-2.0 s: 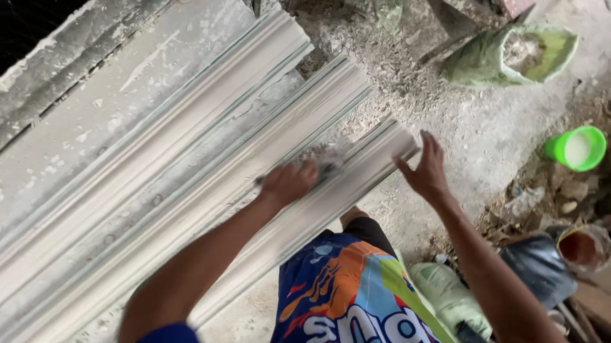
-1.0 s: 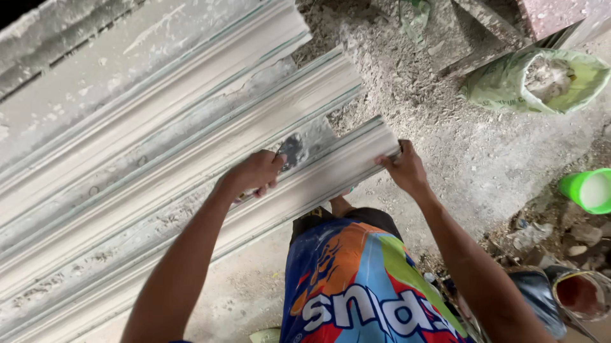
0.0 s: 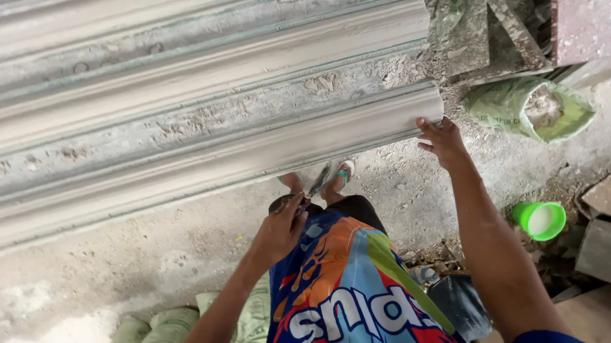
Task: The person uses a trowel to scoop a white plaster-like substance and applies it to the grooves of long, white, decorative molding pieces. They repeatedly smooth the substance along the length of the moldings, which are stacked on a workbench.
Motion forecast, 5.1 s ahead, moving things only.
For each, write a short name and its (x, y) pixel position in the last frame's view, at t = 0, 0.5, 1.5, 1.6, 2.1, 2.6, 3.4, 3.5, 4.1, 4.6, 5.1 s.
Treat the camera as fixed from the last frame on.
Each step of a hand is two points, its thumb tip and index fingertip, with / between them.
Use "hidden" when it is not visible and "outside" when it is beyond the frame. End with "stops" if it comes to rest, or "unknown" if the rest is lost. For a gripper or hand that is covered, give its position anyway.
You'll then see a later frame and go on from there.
putty knife with purple handle: (313, 189) (314, 180) (370, 168) (397, 160) (421, 155) (443, 152) (357, 175) (364, 166) (297, 189) (304, 186) (250, 200)
long white plaster molding in its mold: (220, 164) (231, 154) (231, 154) (231, 154) (231, 154) (231, 154) (300, 117) (305, 119) (307, 118) (305, 111) (299, 75)
left hand: (304, 213)/(304, 193) (307, 204)/(313, 198) (364, 184)/(372, 179) (391, 180)/(395, 178) (421, 174)/(426, 165) (438, 174)/(438, 165) (393, 184)/(361, 182) (404, 174)/(372, 170) (327, 198)/(303, 195) (336, 194)/(311, 189) (278, 200)/(258, 201)
right hand: (418, 115)/(427, 120) (444, 110)/(428, 118) (430, 141)/(407, 141) (435, 143)/(412, 144) (465, 150)/(443, 145) (469, 119)/(448, 120) (441, 96)/(426, 93) (438, 94)/(425, 93) (437, 91)/(418, 89) (440, 92)/(423, 92) (459, 91)/(446, 54)

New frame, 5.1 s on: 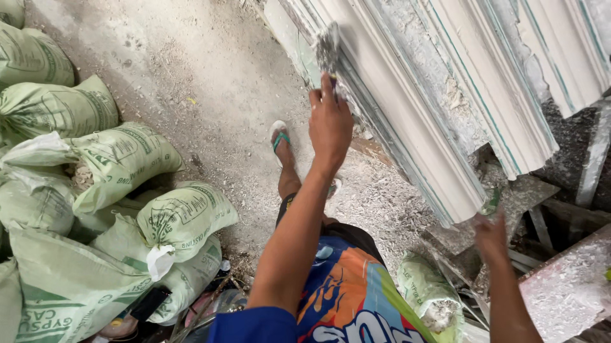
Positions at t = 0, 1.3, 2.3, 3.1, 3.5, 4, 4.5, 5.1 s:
putty knife with purple handle: (328, 62) outside outside outside outside outside outside outside
left hand: (339, 95)/(326, 74) outside outside outside outside outside outside outside
right hand: (477, 232)/(503, 205) (318, 4)/outside outside outside outside outside outside outside

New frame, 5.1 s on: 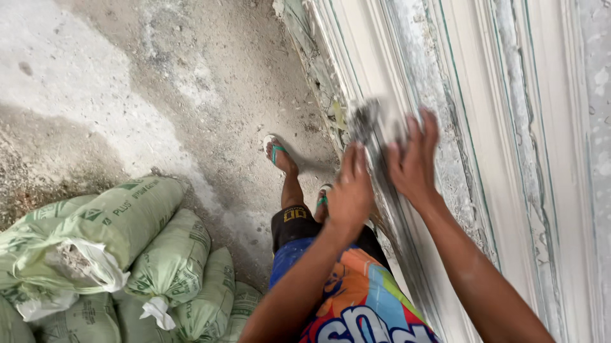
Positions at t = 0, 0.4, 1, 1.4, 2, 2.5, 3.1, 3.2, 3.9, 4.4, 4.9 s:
putty knife with purple handle: (362, 131) (335, 68) outside outside outside outside outside outside outside outside outside
left hand: (355, 176)/(358, 148) (333, 117)/(333, 87) outside outside outside outside outside outside (395, 34)/outside outside outside
right hand: (393, 140)/(406, 116) (370, 118)/(382, 89) (370, 117)/(379, 92) (369, 117)/(379, 92) (359, 25)/(359, 9) outside outside outside outside outside outside

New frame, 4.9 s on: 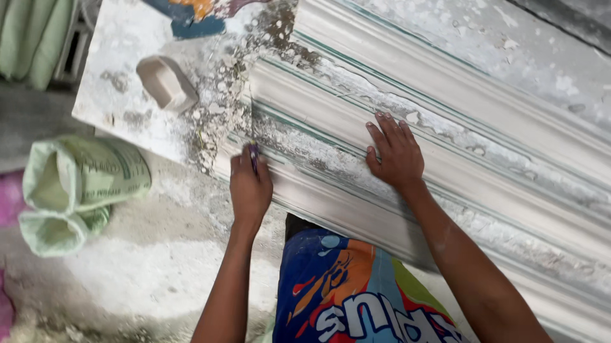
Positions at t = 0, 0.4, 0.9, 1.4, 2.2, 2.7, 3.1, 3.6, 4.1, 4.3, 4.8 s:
putty knife with purple handle: (254, 141) (299, 146) (439, 203) (591, 272) outside outside outside outside outside outside outside
left hand: (260, 159)/(248, 145) (269, 163)/(279, 164) (415, 212)/(429, 207) (560, 282)/(568, 276) outside outside outside outside outside outside outside
right hand: (369, 146)/(367, 123) (429, 197)/(442, 178) (454, 325)/(476, 324) outside outside outside outside outside outside outside outside

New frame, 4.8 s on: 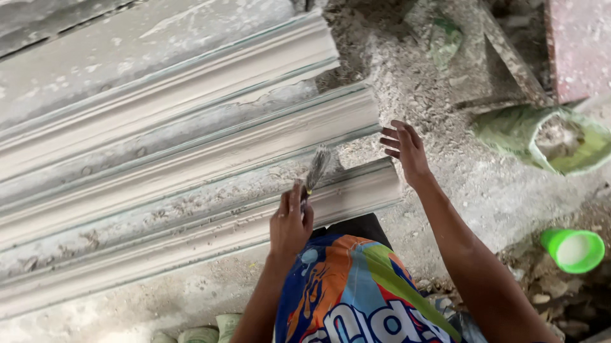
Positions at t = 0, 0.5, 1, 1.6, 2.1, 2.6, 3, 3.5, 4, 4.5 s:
putty knife with purple handle: (313, 178) (222, 249) outside outside outside outside outside outside outside outside
left hand: (306, 203)/(299, 182) (234, 270)/(225, 256) outside outside outside outside outside outside outside outside
right hand: (401, 127)/(392, 122) (353, 163)/(346, 154) (132, 263)/(139, 256) outside outside outside outside outside outside outside

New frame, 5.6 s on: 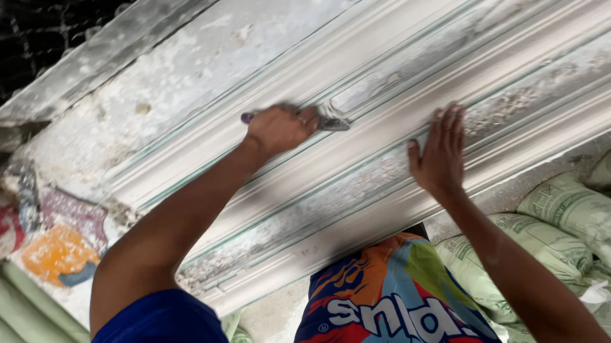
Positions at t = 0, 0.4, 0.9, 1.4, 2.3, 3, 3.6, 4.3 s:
putty knife with purple handle: (313, 120) (477, 14) outside outside outside outside outside (553, 198)
left hand: (303, 127)/(311, 122) (473, 18)/(473, 23) outside outside outside outside outside (546, 197)/(561, 186)
right hand: (411, 142)/(440, 108) (420, 143)/(447, 106) outside outside outside outside outside (585, 142)/(558, 120)

